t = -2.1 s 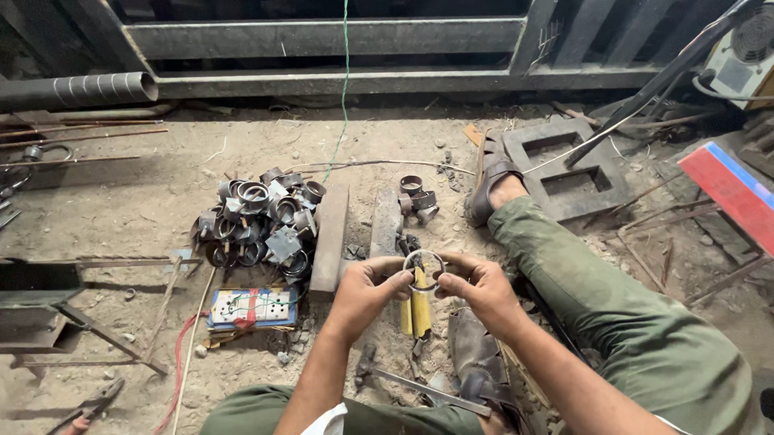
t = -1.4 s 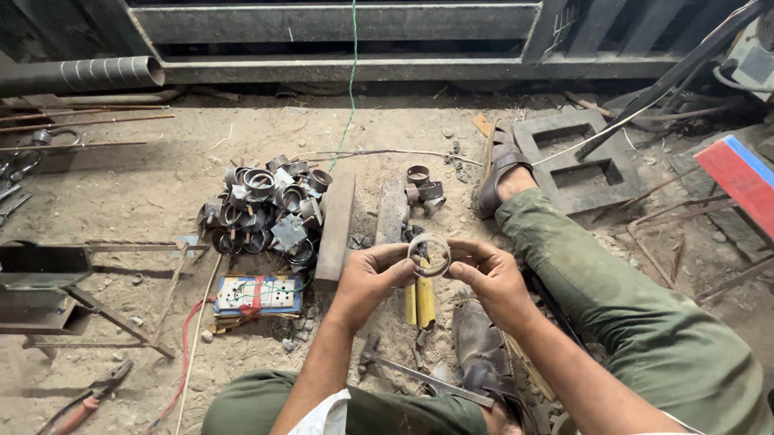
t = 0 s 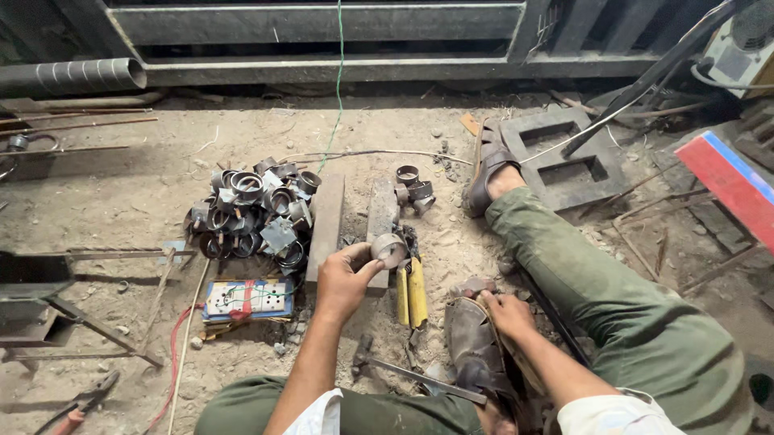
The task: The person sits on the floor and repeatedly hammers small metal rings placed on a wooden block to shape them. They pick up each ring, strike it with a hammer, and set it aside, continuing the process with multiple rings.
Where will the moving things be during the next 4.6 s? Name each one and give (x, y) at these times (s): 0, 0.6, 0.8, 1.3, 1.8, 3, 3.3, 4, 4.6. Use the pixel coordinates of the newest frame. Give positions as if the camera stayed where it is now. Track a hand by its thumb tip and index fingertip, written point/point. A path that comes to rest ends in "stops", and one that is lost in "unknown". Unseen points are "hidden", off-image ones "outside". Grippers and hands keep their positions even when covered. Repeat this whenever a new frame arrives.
wooden-handled lump hammer: (479, 294) (452, 248) (416, 234) (390, 251) (411, 242) hidden hidden (484, 292) (488, 285)
short steel pipe ring: (388, 250) (383, 256) (385, 253) (379, 253) (385, 249) (416, 244) (412, 265) (405, 241) (382, 243)
left hand: (381, 262)/(378, 248) (371, 266)/(366, 248) (371, 265)/(368, 248) (371, 267)/(372, 252) (372, 260)/(370, 244) (405, 270)/(389, 227) (400, 281)/(399, 257) (385, 249)/(390, 242) (369, 257)/(366, 241)
right hand: (487, 298)/(495, 306) (463, 267)/(465, 293) (425, 252)/(423, 278) (403, 256)/(411, 273) (423, 263)/(429, 268) (429, 263)/(427, 236) (418, 281)/(411, 254) (488, 308)/(502, 305) (498, 303)/(511, 304)

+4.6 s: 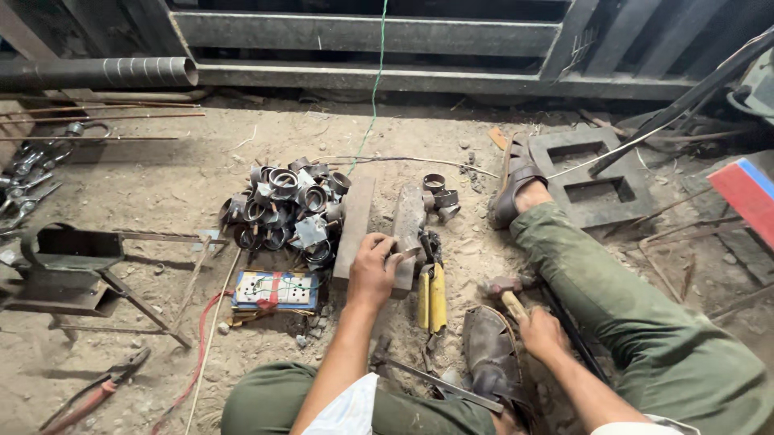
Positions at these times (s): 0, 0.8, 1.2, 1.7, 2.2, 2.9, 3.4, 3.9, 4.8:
wooden-handled lump hammer: (509, 296) (447, 222) (453, 235) (506, 301) (511, 303) (517, 306) stops
short steel pipe ring: (406, 247) (409, 252) (404, 250) (421, 243) (444, 267) (488, 184) stops
short steel pipe ring: hidden hidden hidden hidden hidden hidden (681, 356) (644, 362) (578, 243)
left hand: (398, 256)/(396, 240) (400, 258)/(398, 247) (396, 252)/(393, 238) (403, 242)/(412, 236) (433, 259)/(440, 256) (413, 255)/(409, 245) (413, 261)/(413, 252) (400, 271)/(401, 262) (471, 282)/(470, 255)
right hand: (519, 315)/(531, 317) (453, 262)/(459, 278) (467, 272)/(475, 281) (507, 313)/(525, 308) (461, 269)/(451, 266) (464, 223)/(460, 232) outside (630, 374)/(656, 346) (570, 273)/(608, 195)

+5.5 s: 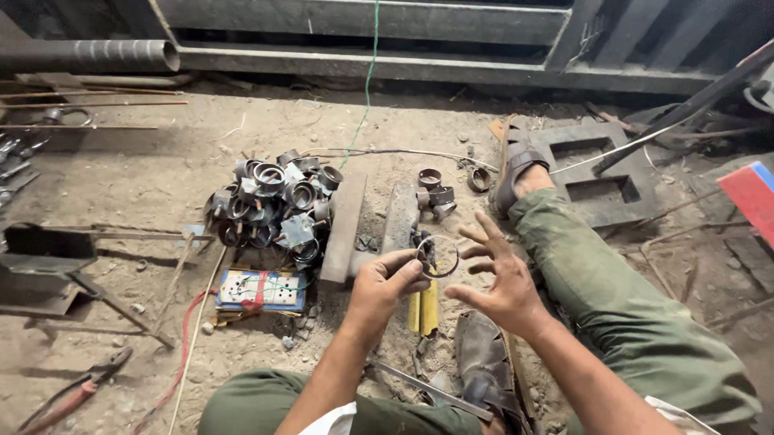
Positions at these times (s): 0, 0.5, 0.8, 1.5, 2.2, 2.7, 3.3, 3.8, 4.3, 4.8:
wooden-handled lump hammer: (504, 306) (504, 306) (504, 306) (504, 306) (499, 307) (498, 292) (426, 247) (443, 237) (494, 286) (491, 290)
short steel pipe ring: (438, 256) (424, 246) (400, 254) (400, 253) (398, 238) (391, 255) (394, 260) (394, 254) (406, 239) (423, 242)
left hand: (415, 265)/(422, 254) (403, 257)/(413, 248) (389, 263)/(385, 246) (393, 266)/(388, 244) (387, 251)/(387, 237) (381, 263)/(377, 244) (379, 268)/(382, 249) (382, 264)/(378, 245) (395, 253)/(395, 239) (412, 259)/(413, 247)
right hand: (449, 293)/(477, 216) (424, 378)/(428, 359) (408, 382)/(408, 369) (433, 378)/(432, 373) (495, 329)/(510, 325) (505, 304)/(516, 307) (433, 268)/(436, 280) (455, 273)/(455, 285) (494, 302)/(506, 302) (461, 282)/(463, 260)

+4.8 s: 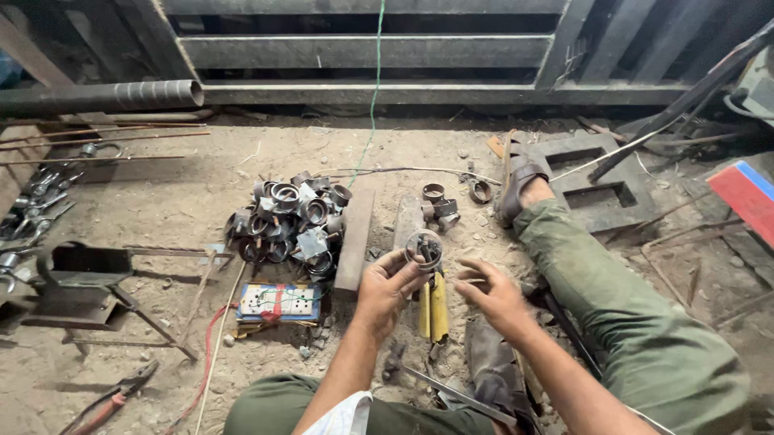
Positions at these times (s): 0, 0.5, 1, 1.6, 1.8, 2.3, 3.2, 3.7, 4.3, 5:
wooden-handled lump hammer: (496, 299) (494, 303) (492, 307) (496, 297) (475, 259) (424, 242) (502, 299) (500, 307) (499, 316) (499, 316)
short steel pipe ring: (424, 250) (435, 278) (409, 261) (399, 270) (402, 267) (402, 269) (411, 249) (433, 275) (465, 234) (466, 229)
left hand: (414, 265)/(415, 255) (429, 294)/(429, 263) (401, 270)/(400, 256) (391, 278)/(382, 262) (391, 279)/(388, 263) (390, 279)/(387, 262) (392, 258)/(395, 246) (417, 279)/(426, 268) (405, 285)/(401, 274) (389, 288)/(392, 280)
right hand: (462, 287)/(464, 266) (448, 286)/(445, 263) (512, 310)/(524, 310) (505, 310)/(518, 315) (490, 287)/(495, 299) (429, 270)/(438, 291) (504, 315)/(521, 312) (442, 279)/(435, 263) (464, 238)/(465, 234) (742, 376)/(745, 373)

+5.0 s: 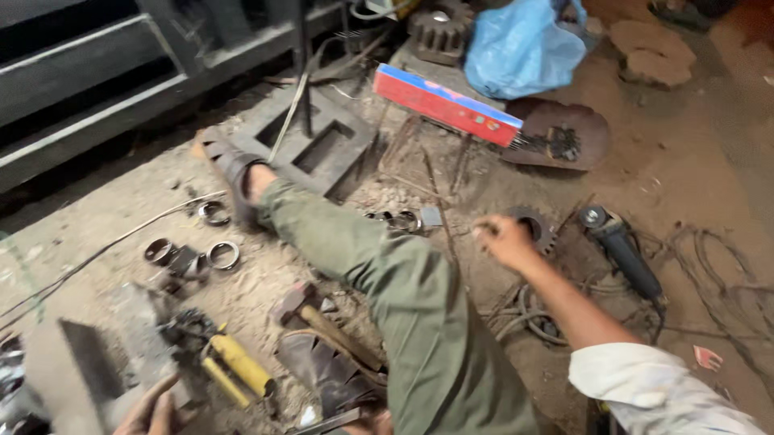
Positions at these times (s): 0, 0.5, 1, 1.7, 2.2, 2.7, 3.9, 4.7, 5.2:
wooden-handled lump hammer: (308, 314) (308, 314) (308, 314) (308, 314) (308, 314) (316, 306) (136, 329) (308, 297) (291, 321)
short steel pipe ring: hidden (429, 256) (434, 214) (234, 338) (200, 352) (188, 357) (185, 349) (164, 331) (171, 331)
right hand: (474, 234)/(476, 228) (441, 265)/(436, 257) (450, 213)/(441, 215) (200, 349)/(193, 370) outside (328, 328)/(340, 312) (167, 382)/(201, 381) (317, 319)/(331, 301) (278, 325)/(283, 307)

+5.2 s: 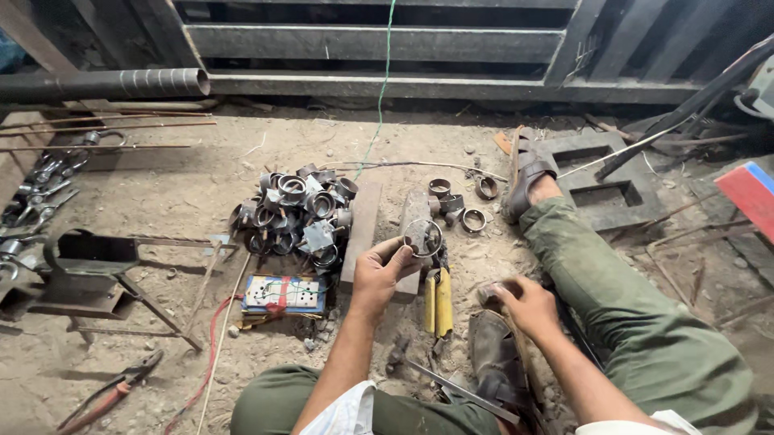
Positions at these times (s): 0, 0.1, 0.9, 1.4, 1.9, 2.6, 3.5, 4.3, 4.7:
short steel pipe ring: (422, 238) (431, 242) (464, 273) (473, 191) stops
short steel pipe ring: hidden hidden hidden hidden (658, 403) (697, 395) (413, 268) (404, 270) (412, 242)
left hand: (408, 249)/(413, 240) (414, 251)/(420, 243) (394, 250)/(399, 244) (400, 260)/(403, 254) (393, 255)/(397, 252) (392, 264)/(389, 250) (389, 279)/(378, 273) (394, 261)/(390, 258) (400, 246)/(396, 233)
right hand: (497, 292)/(504, 283) (484, 281)/(483, 267) (475, 267)/(478, 261) (477, 273)/(470, 258) (769, 410)/(769, 406) (682, 399)/(686, 397) (414, 288)/(417, 282) (439, 372)/(443, 359) (512, 315)/(524, 315)

